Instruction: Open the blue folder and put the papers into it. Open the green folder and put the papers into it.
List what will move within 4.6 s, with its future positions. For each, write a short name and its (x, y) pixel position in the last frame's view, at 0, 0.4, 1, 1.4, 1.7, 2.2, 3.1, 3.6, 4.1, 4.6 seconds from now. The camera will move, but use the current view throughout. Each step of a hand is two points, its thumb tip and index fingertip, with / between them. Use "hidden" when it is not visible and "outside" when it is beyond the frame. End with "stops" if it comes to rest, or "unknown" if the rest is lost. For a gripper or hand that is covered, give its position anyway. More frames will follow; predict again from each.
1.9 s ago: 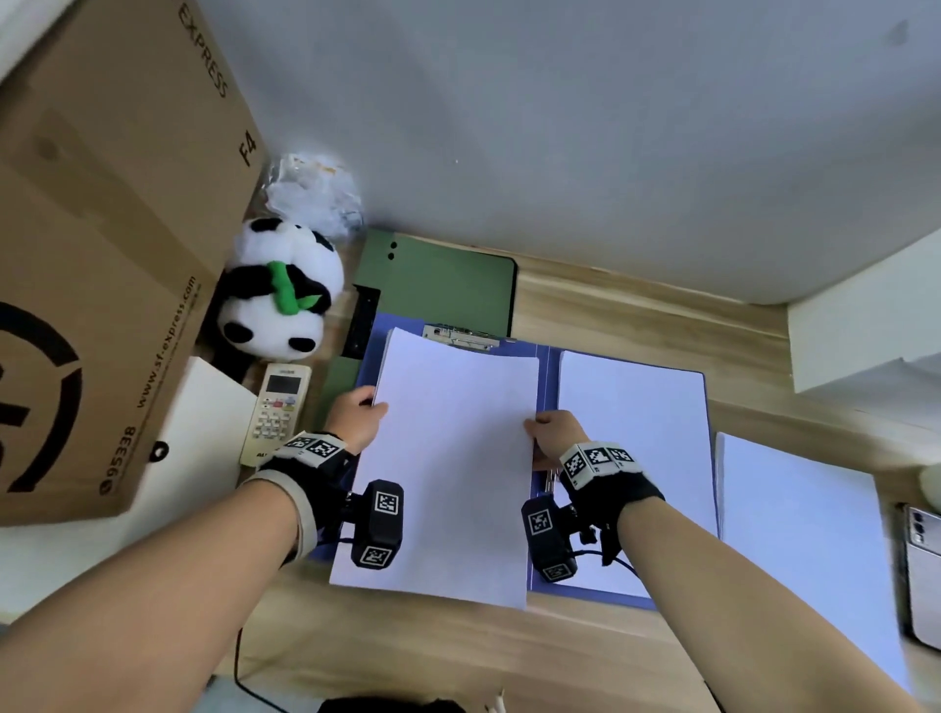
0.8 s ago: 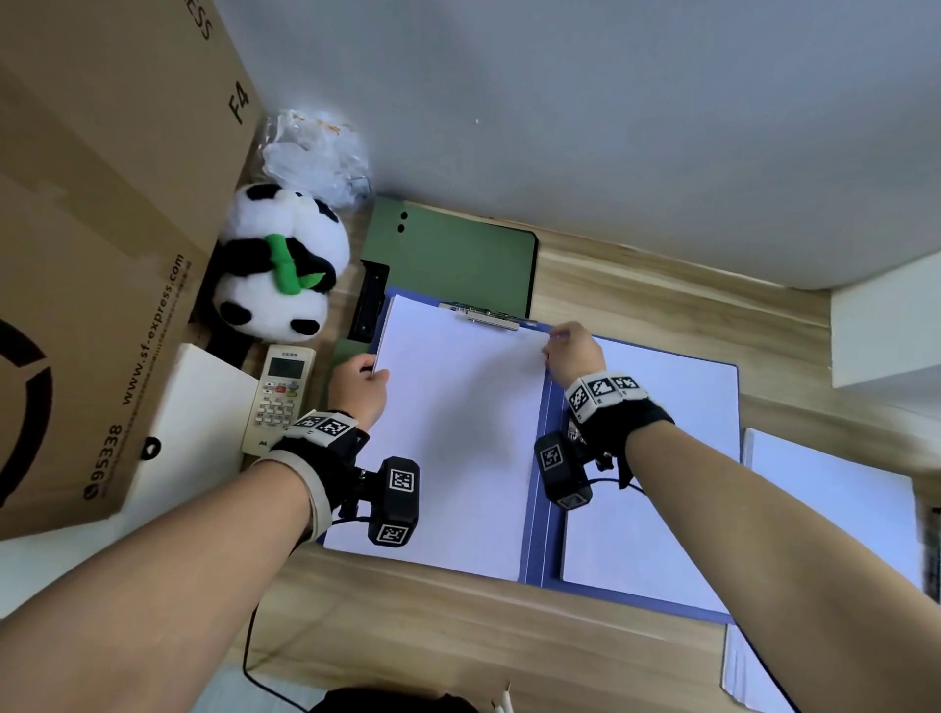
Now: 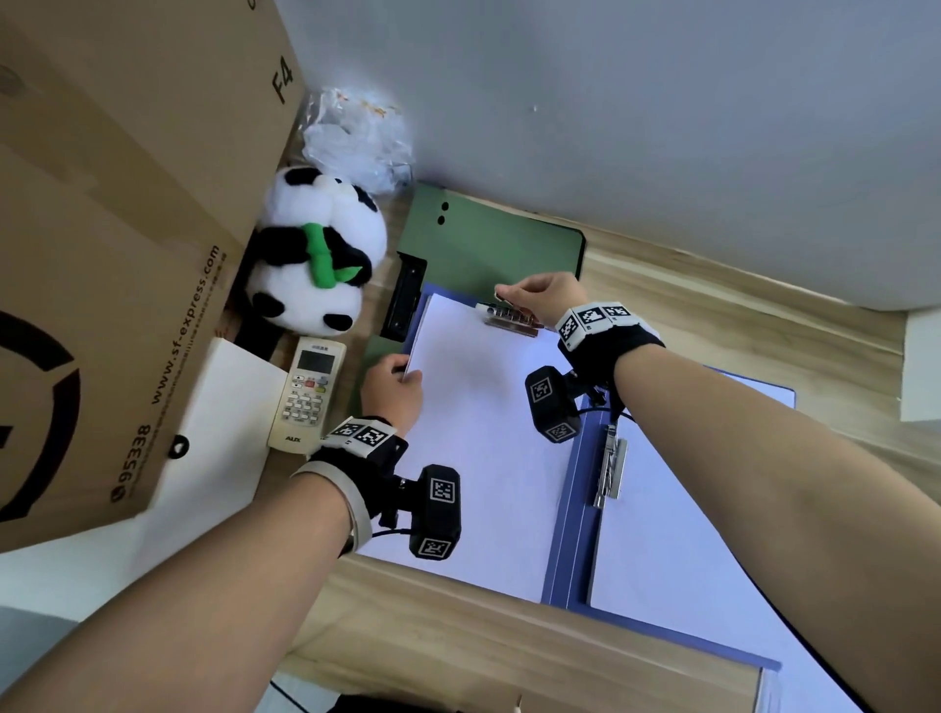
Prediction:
blue folder: (581, 478) (581, 478) (581, 478) (581, 478) (593, 491) (627, 536) (704, 511) (706, 467) (700, 389) (699, 389)
stack of white papers: (473, 441) (482, 442) (483, 441) (482, 445) (482, 445) (567, 459) hidden hidden hidden hidden
left hand: (413, 372)/(412, 362) (410, 372)/(411, 360) (412, 372)/(411, 363) (392, 412)/(368, 407) (397, 428)/(381, 448) (585, 386)/(512, 394) (612, 503)/(602, 511) (628, 487)/(596, 453) (628, 402)/(594, 393) (603, 393)/(578, 366)
right hand: (499, 287)/(514, 305) (474, 293)/(503, 302) (537, 277)/(539, 288) (674, 434)/(662, 430) (653, 494)/(641, 487) (673, 463)/(663, 476) (810, 551)/(792, 545) (766, 515)/(762, 516) (782, 434)/(772, 429) (766, 428)/(754, 432)

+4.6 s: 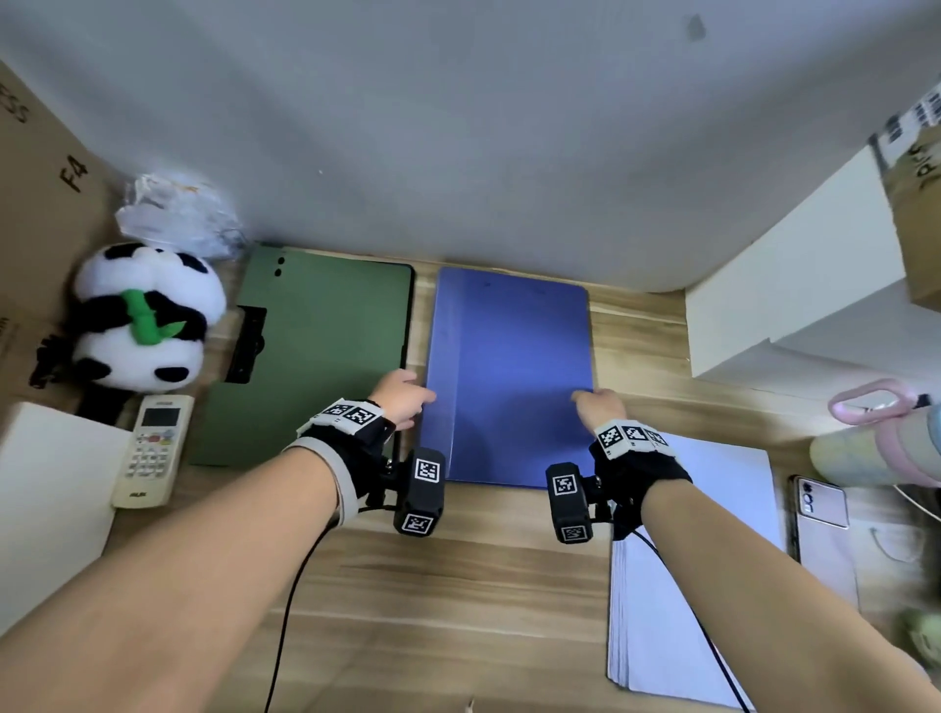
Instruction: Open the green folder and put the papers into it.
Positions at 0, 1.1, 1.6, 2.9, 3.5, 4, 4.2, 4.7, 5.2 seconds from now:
blue folder: (510, 378) (520, 339) stops
green folder: (316, 353) (337, 362) (369, 351) (476, 517) (428, 483) (393, 475) stops
left hand: (431, 396)/(416, 378) (256, 383)/(241, 384) (272, 376)/(264, 367) (441, 413)/(385, 344) (286, 487)/(267, 411) (571, 521)/(581, 515) (621, 556)/(635, 582) (620, 563)/(632, 575) (624, 562)/(634, 571)
right hand: (578, 401)/(574, 408) (392, 376)/(392, 379) (449, 389)/(442, 380) (440, 445)/(406, 462) (538, 516)/(525, 516) (718, 571)/(700, 552) (776, 587)/(767, 564) (774, 582)/(763, 563) (779, 583)/(764, 572)

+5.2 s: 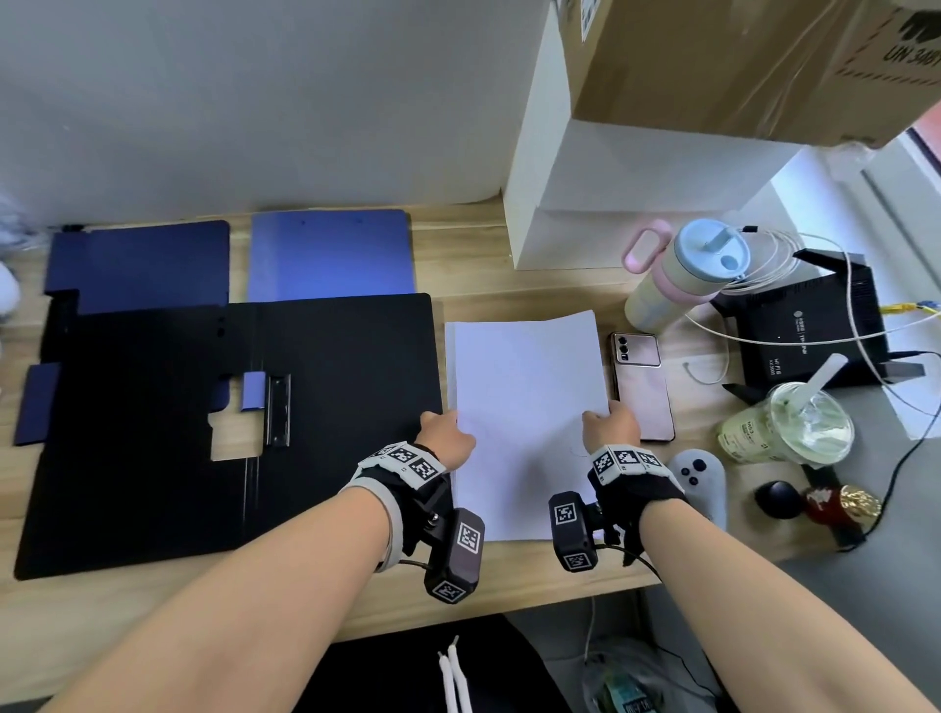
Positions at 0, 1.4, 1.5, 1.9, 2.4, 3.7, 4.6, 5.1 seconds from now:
stack of white papers: (529, 423) (546, 370) (522, 343) (378, 289) (370, 326) (375, 419) (362, 410) (363, 408)
left hand: (458, 437)/(463, 440) (503, 392)/(482, 369) (476, 380)/(470, 360) (327, 328)/(320, 298) (311, 350)/(314, 335) (286, 413)/(263, 443) (283, 411)/(265, 431) (281, 413)/(259, 430)
right hand: (597, 421)/(592, 418) (625, 357)/(620, 332) (600, 335)/(596, 307) (424, 292)/(433, 283) (409, 341)/(414, 331) (425, 390)/(431, 392) (408, 389)/(419, 382) (409, 389)/(418, 382)

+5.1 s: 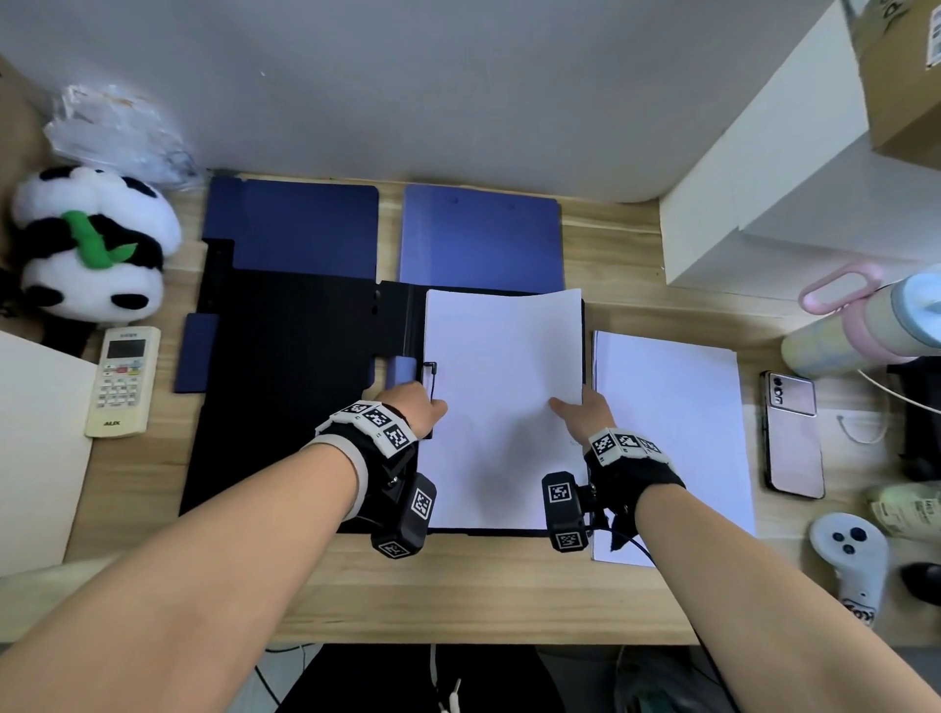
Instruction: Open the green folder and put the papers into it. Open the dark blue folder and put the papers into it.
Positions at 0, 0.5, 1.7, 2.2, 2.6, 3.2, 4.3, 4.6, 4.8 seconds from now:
green folder: (382, 400) (382, 400) (354, 410) (362, 484) (532, 482) (532, 438) (496, 240) (489, 226) (491, 247)
left hand: (429, 403)/(414, 420) (431, 404)/(418, 420) (203, 372)/(195, 392) (397, 235)/(366, 301) (502, 275)/(536, 334) (447, 437)/(429, 444) (419, 308)/(414, 300) (398, 305)/(397, 283) (366, 309)/(370, 293)
right hand: (557, 399)/(559, 391) (557, 396)/(559, 386) (359, 411)/(351, 410) (463, 303)/(432, 335) (595, 344)/(581, 370) (586, 415)/(582, 415) (570, 310)/(564, 295) (569, 313)/(565, 299) (565, 298)/(555, 286)

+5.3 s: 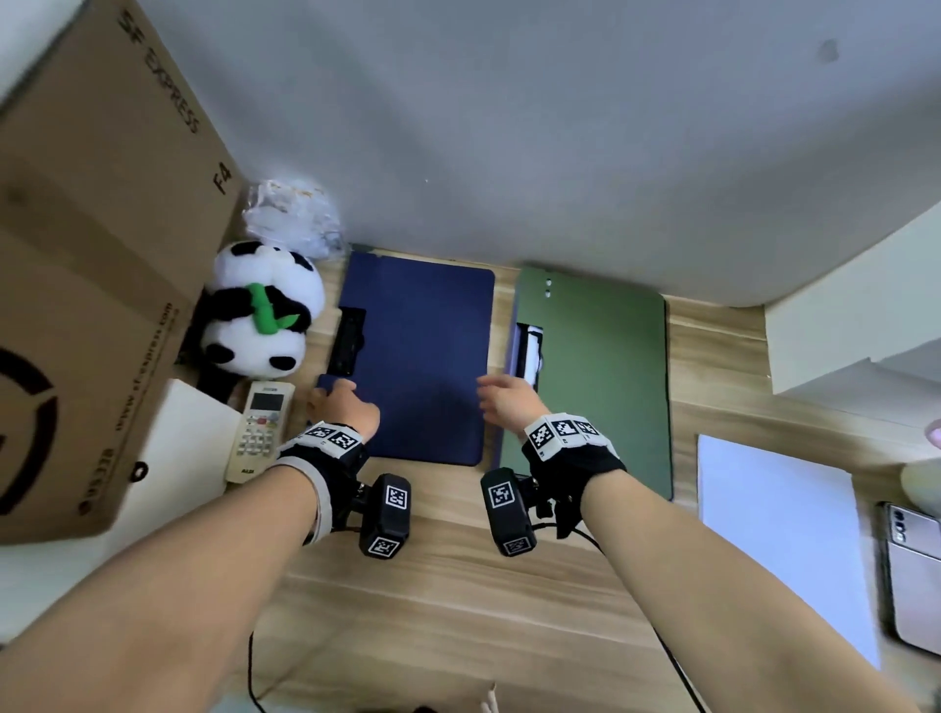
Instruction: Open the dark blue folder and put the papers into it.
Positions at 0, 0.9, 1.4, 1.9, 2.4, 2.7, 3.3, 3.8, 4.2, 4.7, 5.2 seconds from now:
dark blue folder: (412, 357) (412, 340) (559, 434) (607, 507) (622, 512) (621, 556) (518, 500) (505, 488) stops
stack of white papers: (784, 537) (784, 537) (784, 537) (784, 537) (784, 537) (784, 537) (784, 537) (784, 537) (784, 537) (787, 581) (814, 426)
left hand: (362, 408)/(350, 387) (352, 337)/(315, 371) (493, 443)/(460, 478) (546, 509)/(528, 541) (582, 456)/(544, 429) (621, 437)/(599, 343) (440, 436)/(430, 394) (654, 519)/(669, 522) (698, 556)/(722, 574) (725, 560)/(735, 563) (711, 456)/(715, 440)
right hand: (479, 393)/(478, 387) (476, 399)/(474, 406) (636, 464)/(649, 435) (696, 544)/(678, 532) (731, 494)/(701, 506) (613, 445)/(579, 466) (619, 520)/(608, 506) (772, 572)/(753, 556) (870, 616)/(870, 608) (826, 581)/(824, 576) (862, 476)/(864, 459)

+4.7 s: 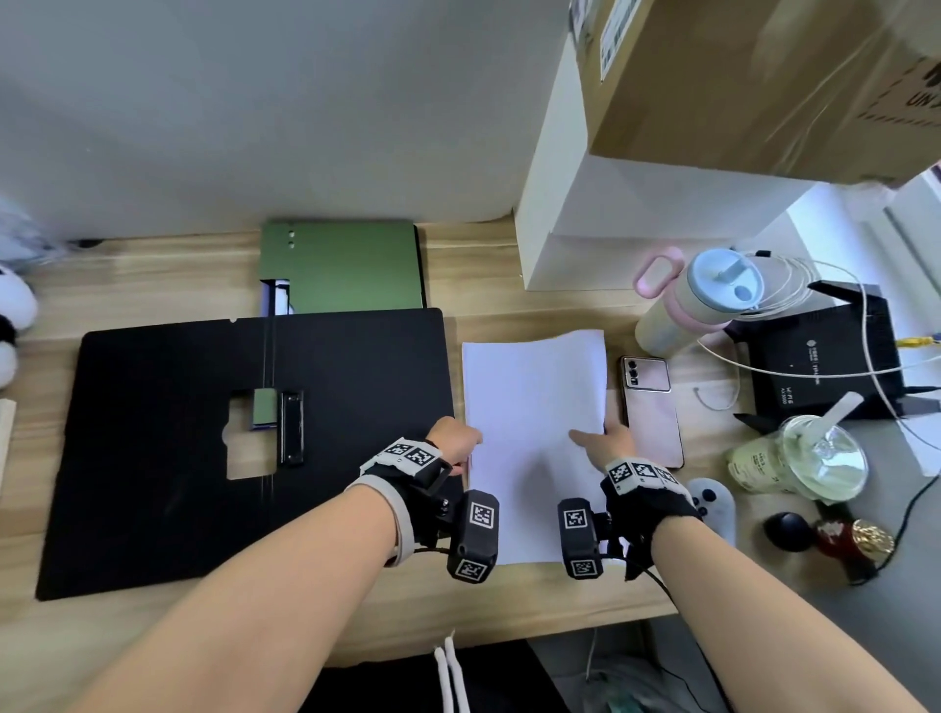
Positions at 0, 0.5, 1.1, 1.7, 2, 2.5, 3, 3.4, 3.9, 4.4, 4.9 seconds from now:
dark blue folder: (262, 441) (262, 441) (262, 441) (262, 441) (262, 441) (262, 441) (262, 441) (262, 441) (262, 441) (257, 434) (188, 455)
stack of white papers: (535, 444) (446, 291) (348, 338) (382, 401) (368, 415) (352, 416) (343, 413) (334, 414) (319, 421) stops
left hand: (474, 443)/(472, 440) (385, 345)/(388, 330) (299, 374)/(302, 359) (278, 433)/(278, 433) (304, 428)/(268, 447) (302, 426)/(280, 438) (300, 429)/(277, 439) (303, 429)/(279, 438) (151, 423)/(151, 433) (66, 474)/(39, 478) (42, 344)/(41, 427)
right hand: (572, 435)/(579, 433) (492, 323)/(496, 308) (403, 352)/(407, 343) (458, 388)/(457, 386) (439, 399)/(445, 400) (422, 404)/(432, 407) (419, 403)/(451, 402) (417, 405)/(445, 402) (449, 395)/(442, 384) (229, 455)/(225, 452) (230, 421)/(213, 425)

